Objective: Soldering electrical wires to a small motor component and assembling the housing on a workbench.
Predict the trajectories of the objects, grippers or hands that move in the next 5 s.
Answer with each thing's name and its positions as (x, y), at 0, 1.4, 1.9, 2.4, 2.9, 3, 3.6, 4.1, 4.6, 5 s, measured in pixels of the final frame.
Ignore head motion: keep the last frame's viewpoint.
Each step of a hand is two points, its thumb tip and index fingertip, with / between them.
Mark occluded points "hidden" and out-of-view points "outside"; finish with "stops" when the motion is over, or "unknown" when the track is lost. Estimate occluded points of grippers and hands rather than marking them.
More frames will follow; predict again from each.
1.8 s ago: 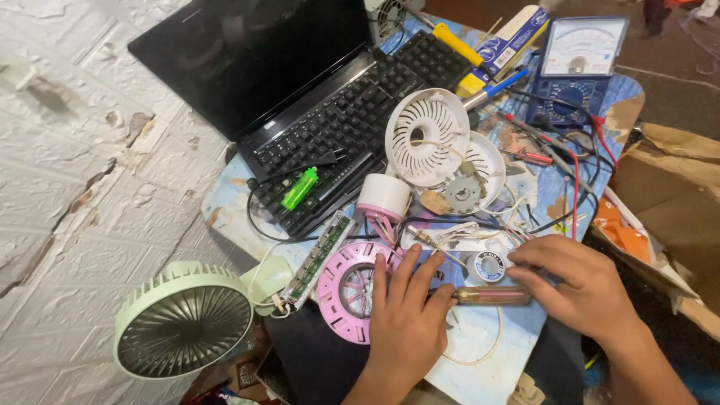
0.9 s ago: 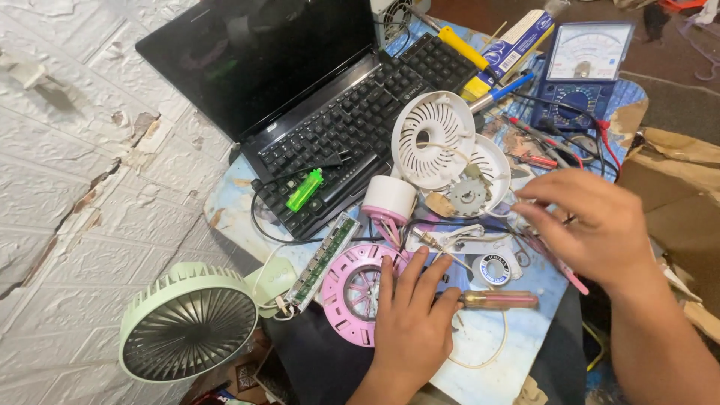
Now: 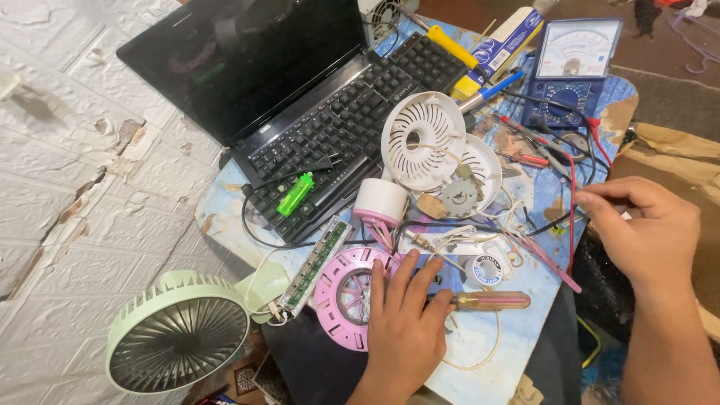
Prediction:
black electrical tape roll: (574, 143) (574, 143) (574, 143) (569, 149) (569, 165) (566, 189) (525, 300) (515, 289) (511, 285) (512, 283)
right hand: (584, 193)/(588, 191) (580, 169)/(577, 155) (579, 165)/(573, 151) (583, 161)/(581, 151) (594, 175)/(584, 167) (590, 199)/(579, 195) (546, 314)/(534, 305) (535, 301)/(528, 296) (532, 301)/(525, 295) (527, 301)/(527, 293)

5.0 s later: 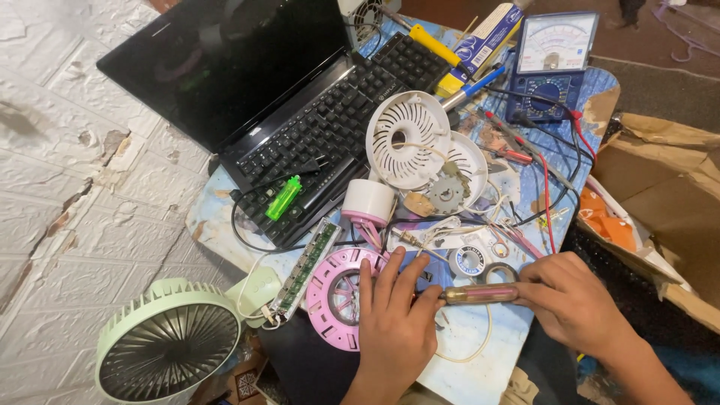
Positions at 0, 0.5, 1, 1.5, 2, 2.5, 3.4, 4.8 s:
white solder wire spool: (468, 261) (468, 261) (468, 261) (468, 261) (468, 261) (468, 261) (468, 261) (433, 229)
screwdriver with translucent amber handle: (477, 294) (476, 291) (476, 291) (475, 293) (475, 292) (476, 287) (456, 291) (456, 291)
left hand: (438, 298)/(438, 293) (438, 294)/(437, 293) (441, 298)/(436, 287) (442, 305)/(429, 278) (413, 318)/(409, 277) (428, 312)/(416, 280) (422, 308)/(398, 268) (402, 274)/(401, 249)
right hand: (516, 296)/(514, 288) (508, 306)/(521, 294) (507, 308)/(519, 290) (504, 305)/(502, 278) (503, 304)/(501, 276) (506, 295)/(505, 270) (458, 267)/(466, 229) (439, 249)/(439, 217)

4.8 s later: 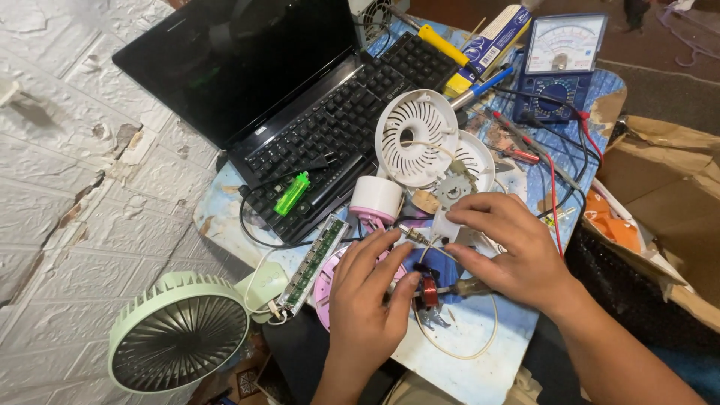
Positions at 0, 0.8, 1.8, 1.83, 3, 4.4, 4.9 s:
white solder wire spool: (447, 225) (424, 237) (414, 244) (414, 244) (407, 252) (425, 250) (431, 256)
left hand: (411, 272)/(410, 248) (423, 257)/(411, 207) (414, 263)/(406, 228) (414, 263)/(405, 229) (407, 264)/(389, 218) (424, 258)/(426, 232) (435, 269)/(430, 237)
right hand: (447, 248)/(448, 216) (434, 263)/(439, 223) (426, 272)/(434, 201) (430, 266)/(435, 202) (430, 254)/(416, 235) (440, 237)/(427, 237) (443, 230)/(433, 229)

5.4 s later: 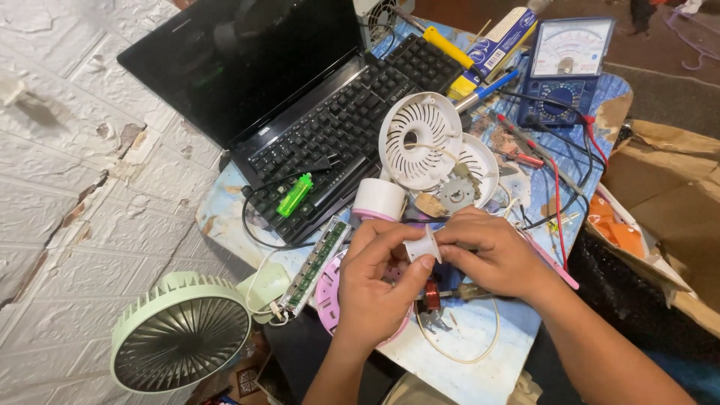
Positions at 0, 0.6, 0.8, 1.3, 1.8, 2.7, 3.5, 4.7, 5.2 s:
white solder wire spool: (422, 246) (404, 235) (407, 253) (430, 290) (421, 275) (415, 265) (407, 244) (423, 246) (422, 245)
left hand: (426, 257)/(423, 234) (411, 249)/(404, 225) (412, 266)/(409, 246) (433, 305)/(435, 282) (413, 287)/(421, 260) (409, 276)/(412, 254) (405, 251)/(404, 232) (421, 254)/(418, 237) (422, 254)/(420, 236)
right hand: (441, 250)/(428, 250) (435, 265)/(426, 263) (434, 263)/(425, 263) (437, 260)/(431, 265) (438, 263)/(417, 253) (436, 282)/(423, 267) (448, 281)/(439, 263) (439, 268)/(442, 268) (445, 266)/(444, 268)

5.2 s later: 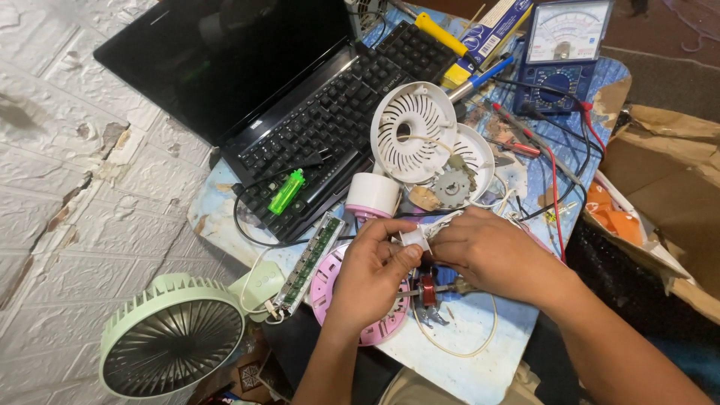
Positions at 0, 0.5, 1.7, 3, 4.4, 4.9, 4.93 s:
white solder wire spool: (414, 240) (416, 245) (418, 255) (409, 250) (411, 242) (431, 221) (431, 221)
left hand: (414, 249)/(412, 231) (416, 255)/(415, 235) (423, 266)/(417, 247) (408, 265)/(407, 237) (412, 262)/(413, 231) (417, 242)/(438, 226) (420, 243)/(438, 226)
right hand: (438, 261)/(437, 263) (442, 278)/(432, 273) (450, 276)/(435, 243) (416, 286)/(420, 268) (447, 235)/(429, 210) (451, 230)/(432, 194) (450, 230)/(432, 194)

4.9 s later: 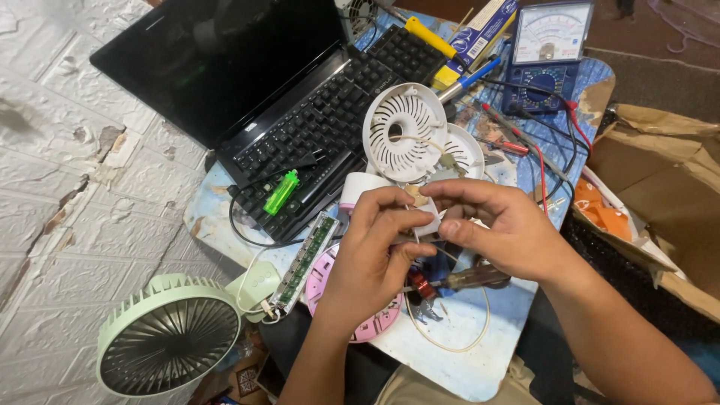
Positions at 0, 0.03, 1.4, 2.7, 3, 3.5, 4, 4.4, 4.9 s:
white solder wire spool: (424, 218) (424, 218) (424, 230) (390, 226) (401, 244) (408, 261) (412, 266) (418, 269) (418, 273)
left hand: (411, 239)/(431, 222) (413, 239)/(431, 222) (417, 247)/(415, 207) (388, 236)/(388, 209) (399, 255)/(405, 228) (405, 272)/(414, 240) (407, 279)/(411, 256) (414, 282)/(412, 261) (413, 290)/(414, 268)
right hand: (443, 226)/(425, 192) (443, 227)/(425, 192) (439, 252)/(428, 211) (420, 263)/(410, 254) (427, 252)/(417, 245) (427, 251)/(419, 245) (431, 249)/(423, 247) stops

